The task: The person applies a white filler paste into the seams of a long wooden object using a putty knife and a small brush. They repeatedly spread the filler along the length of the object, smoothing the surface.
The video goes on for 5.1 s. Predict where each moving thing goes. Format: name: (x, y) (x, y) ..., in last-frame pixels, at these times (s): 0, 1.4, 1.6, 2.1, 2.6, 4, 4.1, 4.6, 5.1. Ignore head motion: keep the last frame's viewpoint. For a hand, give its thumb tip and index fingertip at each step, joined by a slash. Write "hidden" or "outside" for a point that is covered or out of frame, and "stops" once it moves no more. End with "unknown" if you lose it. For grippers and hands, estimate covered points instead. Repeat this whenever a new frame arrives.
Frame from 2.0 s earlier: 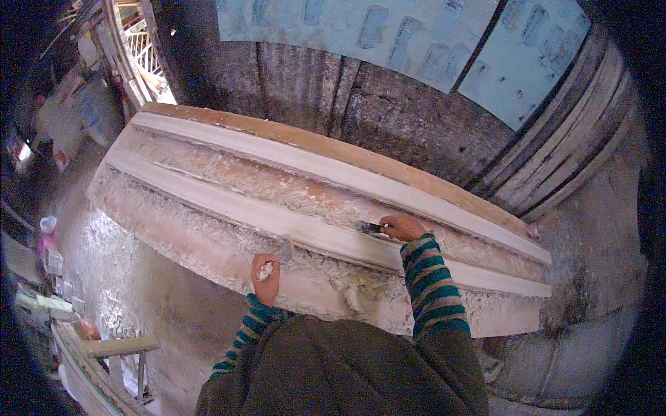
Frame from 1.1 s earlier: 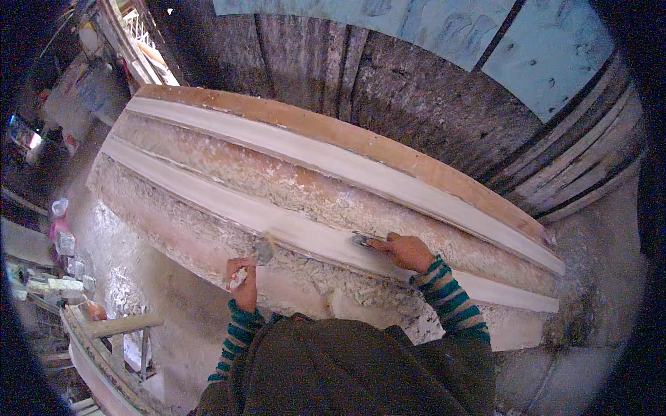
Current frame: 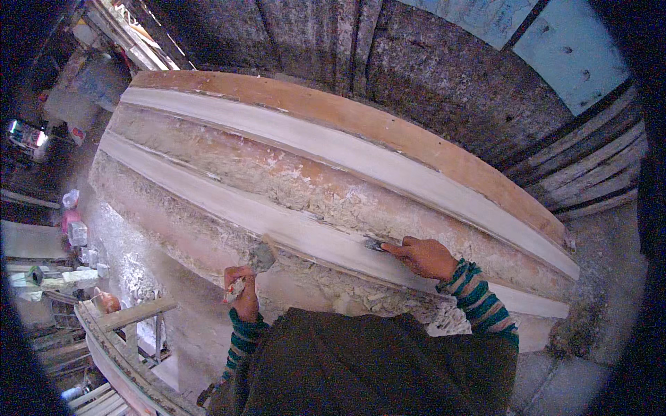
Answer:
small dark metal putty knife: (379, 245) (406, 246) (382, 234) (402, 238) (411, 240) (387, 245) (385, 247) (371, 255) (337, 242)
small brush with white-coated handle: (251, 271) (253, 265) (253, 262) (255, 259) (257, 258) (300, 235) (304, 239) (254, 223) (132, 194)
left hand: (250, 273)/(247, 274) (253, 267)/(250, 268) (254, 265)/(250, 266) (254, 266)/(252, 265) (256, 264)/(255, 266) (300, 234)/(296, 232) (305, 237)/(302, 234) (252, 225)/(250, 222) (139, 193)/(136, 189)
right hand: (404, 260)/(385, 246) (417, 253)/(410, 244) (397, 244)/(394, 238) (412, 244)/(410, 244) (417, 243)/(414, 241) (395, 264)/(394, 246) (392, 264)/(391, 247) (377, 273)/(380, 256) (334, 263)/(342, 247)

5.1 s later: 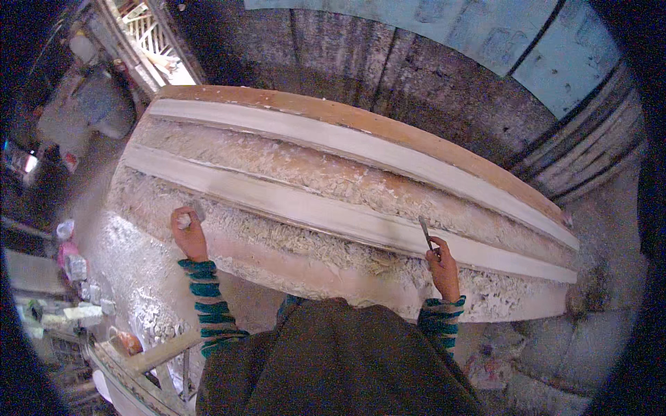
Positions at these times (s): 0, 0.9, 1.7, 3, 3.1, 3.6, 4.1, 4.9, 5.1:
small dark metal putty knife: (428, 236) (473, 267) (324, 190) (215, 159) (233, 153) (365, 221) (334, 211) (219, 177) (235, 168)
small brush with white-coated handle: (191, 214) (374, 244) (213, 200) (209, 214) (228, 206) (217, 181) (162, 191) (177, 202) (192, 201)
left hand: (201, 214)/(197, 208) (373, 244)/(368, 240) (215, 199)/(208, 198) (212, 215)/(203, 213) (231, 210)/(223, 206) (216, 179)/(215, 177) (163, 193)/(157, 191) (179, 203)/(172, 203) (196, 203)/(188, 202)
right hand: (428, 253)/(431, 239) (470, 285)/(475, 273) (335, 201)/(337, 193) (223, 165)/(226, 160) (242, 157)/(243, 151) (367, 236)/(369, 232) (340, 219)/(336, 208) (230, 185)/(225, 177) (241, 173)/(236, 162)

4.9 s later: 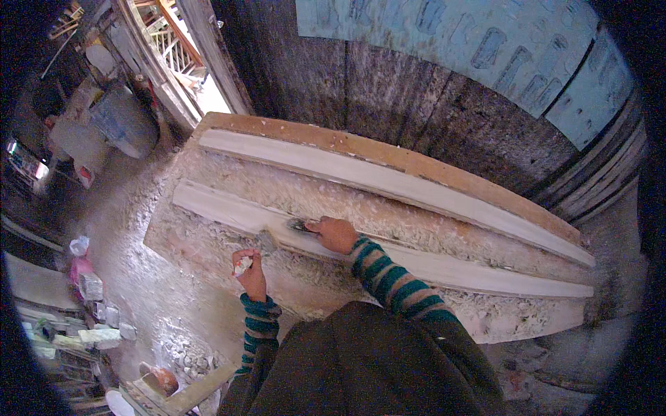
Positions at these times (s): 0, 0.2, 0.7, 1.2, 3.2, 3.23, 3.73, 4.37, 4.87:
small dark metal putty knife: (302, 226) (327, 220) (446, 260) (412, 255) (422, 255) (420, 250) (429, 253) (438, 268) (435, 281)
small brush with white-coated handle: (257, 253) (280, 254) (339, 240) (271, 231) (276, 227) (296, 226) (223, 227) (310, 259) (334, 263)
left hand: (259, 253)/(251, 254) (284, 256)/(275, 255) (340, 232)/(336, 231) (269, 232)/(264, 232) (264, 221)/(255, 221) (289, 227)/(280, 225) (227, 228)/(225, 228) (308, 251)/(304, 249) (316, 262)/(314, 258)
right hand: (316, 235)/(308, 226) (336, 225)/(328, 213) (448, 275)/(448, 265) (421, 264)/(415, 254) (426, 267)/(426, 256) (426, 265)/(425, 254) (433, 267)/(432, 255) (443, 286)/(443, 273) (435, 285)/(435, 271)

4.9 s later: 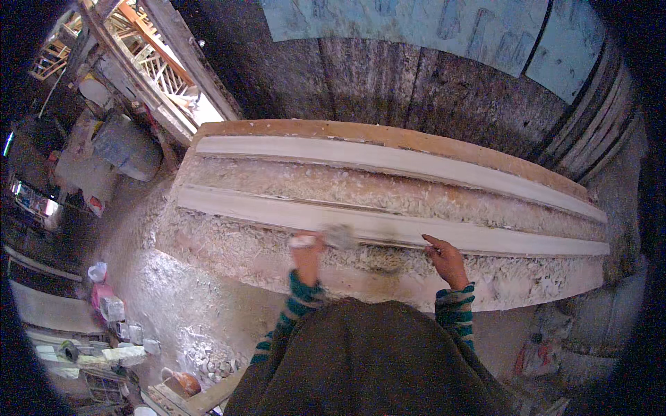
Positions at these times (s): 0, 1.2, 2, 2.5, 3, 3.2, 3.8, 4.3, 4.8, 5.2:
small dark metal putty knife: (427, 244) (405, 215) (303, 208) (407, 217) (356, 212) (330, 206) (377, 186) (439, 232) (396, 234) (369, 218)
small brush with white-coated handle: (325, 239) (269, 241) (272, 242) (272, 243) (272, 243) (273, 243) (325, 223) (256, 201) (349, 227) (201, 214)
left hand: (307, 240)/(305, 236) (263, 238)/(256, 240) (265, 241)/(261, 243) (266, 241)/(262, 245) (267, 240)/(262, 243) (267, 240)/(262, 244) (324, 222)/(321, 224) (253, 201)/(251, 202) (343, 221)/(338, 223) (207, 214)/(204, 214)
right hand: (428, 249)/(426, 235) (421, 222)/(410, 216) (322, 209)/(311, 207) (423, 222)/(410, 216) (372, 212)/(368, 208) (341, 209)/(334, 206) (377, 199)/(374, 183) (435, 239)/(442, 222) (406, 250)/(407, 230) (378, 229)/(382, 226)

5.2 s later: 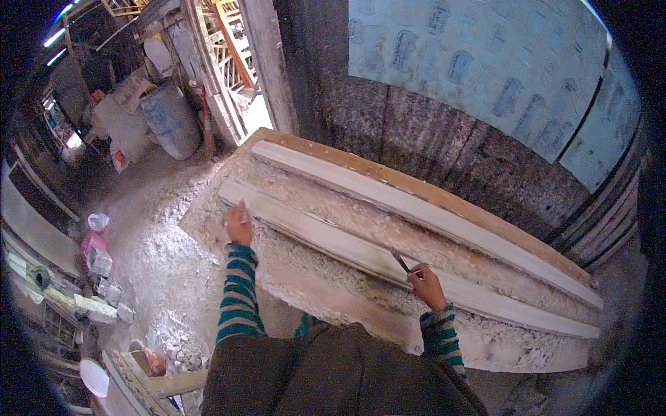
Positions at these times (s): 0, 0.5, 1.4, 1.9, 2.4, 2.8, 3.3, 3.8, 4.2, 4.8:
small dark metal putty knife: (402, 263) (355, 235) (367, 242) (301, 216) (280, 206) (300, 214) (302, 214) (289, 209) (286, 206) (273, 200)
small brush with white-coated handle: (243, 211) (241, 222) stops
left hand: (249, 213)/(247, 212) (242, 220)/(238, 220) (243, 225)/(238, 224) (243, 227)/(239, 225) (244, 227)/(240, 225) (243, 227)/(239, 225) (244, 227)/(240, 226) (243, 222)/(239, 223) (243, 221)/(239, 221) (240, 226)/(237, 223)
right hand: (408, 275)/(411, 273) (366, 241)/(371, 245) (372, 249)/(375, 246) (311, 222)/(315, 220) (291, 214)/(293, 211) (306, 219)/(310, 216) (307, 218)/(311, 216) (299, 213)/(301, 211) (293, 212)/(295, 210) (281, 206)/(286, 206)

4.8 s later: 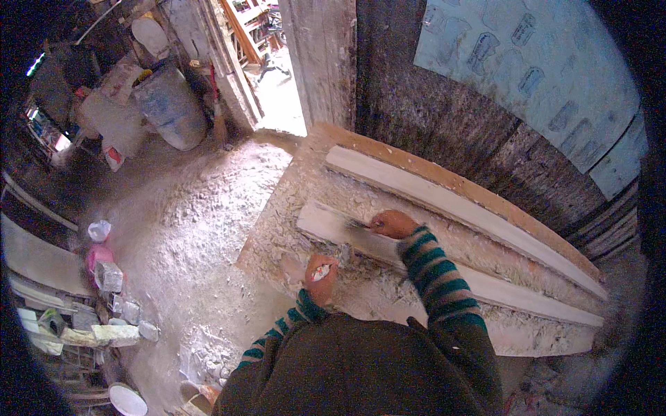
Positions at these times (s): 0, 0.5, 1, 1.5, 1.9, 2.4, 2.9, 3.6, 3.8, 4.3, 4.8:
small dark metal putty knife: (361, 224) (348, 221) (340, 218) (347, 219) (348, 220) (322, 210) (331, 212) (332, 213) (337, 215) (335, 210) (311, 208)
small brush with white-coated handle: (335, 261) (308, 245) stops
left hand: (333, 264)/(332, 262) (307, 248)/(304, 245) (306, 249)/(303, 246) (306, 252)/(304, 248) stops
right hand: (374, 232)/(375, 228) (360, 229)/(363, 226) (351, 223)/(354, 221) (356, 225)/(356, 223) (357, 224)/(356, 221) (335, 216)/(336, 214) (343, 217)/(341, 214) (347, 218)/(342, 215) (348, 220)/(343, 216) (346, 215)/(339, 212) (328, 212)/(320, 208)

